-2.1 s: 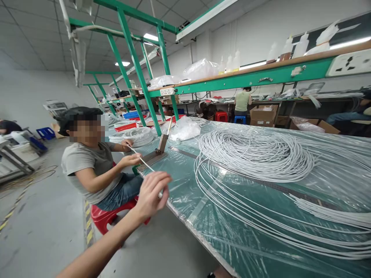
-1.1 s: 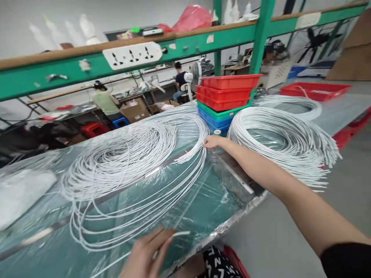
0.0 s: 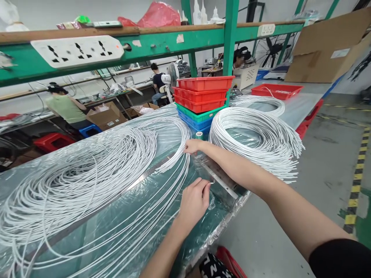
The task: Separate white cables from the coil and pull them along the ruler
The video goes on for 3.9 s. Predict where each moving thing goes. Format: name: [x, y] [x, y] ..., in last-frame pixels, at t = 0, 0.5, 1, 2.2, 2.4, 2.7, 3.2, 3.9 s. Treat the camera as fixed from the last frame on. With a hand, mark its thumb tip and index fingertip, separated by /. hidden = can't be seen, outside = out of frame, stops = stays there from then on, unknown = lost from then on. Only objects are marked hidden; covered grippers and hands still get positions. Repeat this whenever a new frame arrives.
white cable: [162, 227] [159, 234] [156, 242] stops

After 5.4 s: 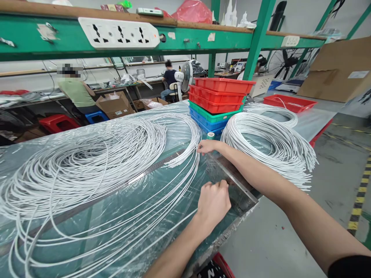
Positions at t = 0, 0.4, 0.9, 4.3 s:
white cable: [167, 233] [166, 233] [167, 233] [153, 174]
left hand: [224, 186]/[225, 193] [223, 186]/[224, 193] [224, 186]/[225, 193] [47, 247]/[49, 248]
right hand: [198, 152]/[200, 154] [198, 152]/[199, 154] [198, 152]/[199, 154] [203, 118]/[206, 127]

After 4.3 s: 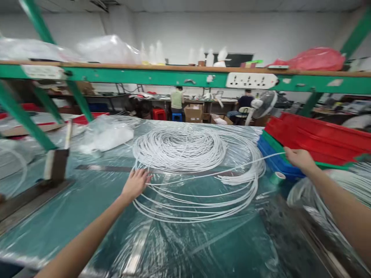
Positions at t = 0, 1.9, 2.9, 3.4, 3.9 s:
white cable: [214, 173] [171, 194] hidden hidden hidden
left hand: [151, 177]/[149, 177] [128, 177]/[131, 181] [116, 224]/[124, 212] [11, 260]/[17, 242] unknown
right hand: [283, 149]/[283, 160] [233, 184]/[238, 181] [269, 176]/[274, 185] unknown

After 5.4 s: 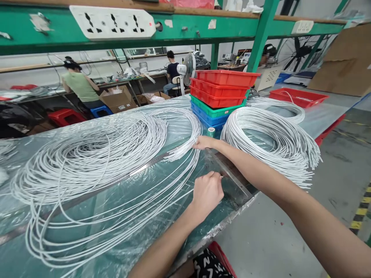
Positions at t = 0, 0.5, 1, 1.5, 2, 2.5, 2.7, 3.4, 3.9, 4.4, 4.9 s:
white cable: [145, 221] [111, 252] outside outside outside outside outside outside outside outside [73, 270]

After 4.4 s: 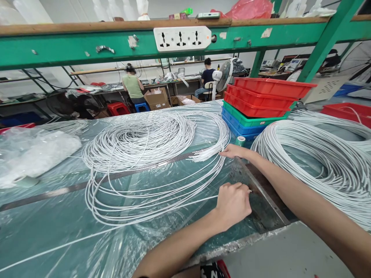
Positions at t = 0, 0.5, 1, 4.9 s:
white cable: [119, 227] [122, 222] [157, 216] hidden
left hand: [247, 193]/[245, 200] [247, 192]/[245, 198] [241, 184]/[241, 192] [154, 237]/[171, 224]
right hand: [218, 155]/[230, 154] [220, 153]/[231, 155] [214, 141]/[226, 147] [220, 146]/[222, 150]

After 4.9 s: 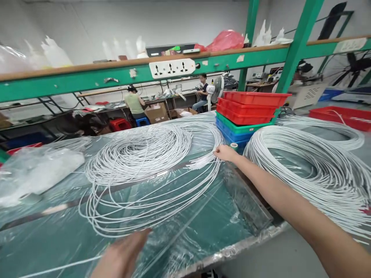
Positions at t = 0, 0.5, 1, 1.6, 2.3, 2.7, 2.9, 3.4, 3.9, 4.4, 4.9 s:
white cable: [67, 266] [103, 233] [140, 226] [144, 226] [174, 213] [181, 205] [179, 207] [159, 220] [149, 223] [141, 227] [130, 230]
left hand: [152, 243]/[167, 229] [223, 189]/[223, 196] [237, 192]/[237, 200] [237, 194]/[237, 201] [235, 191]/[236, 200] [235, 191]/[235, 198] [235, 194]/[235, 199] [236, 197]/[236, 201] [236, 198]/[236, 201] [237, 199]/[236, 201] [234, 202]/[237, 201]

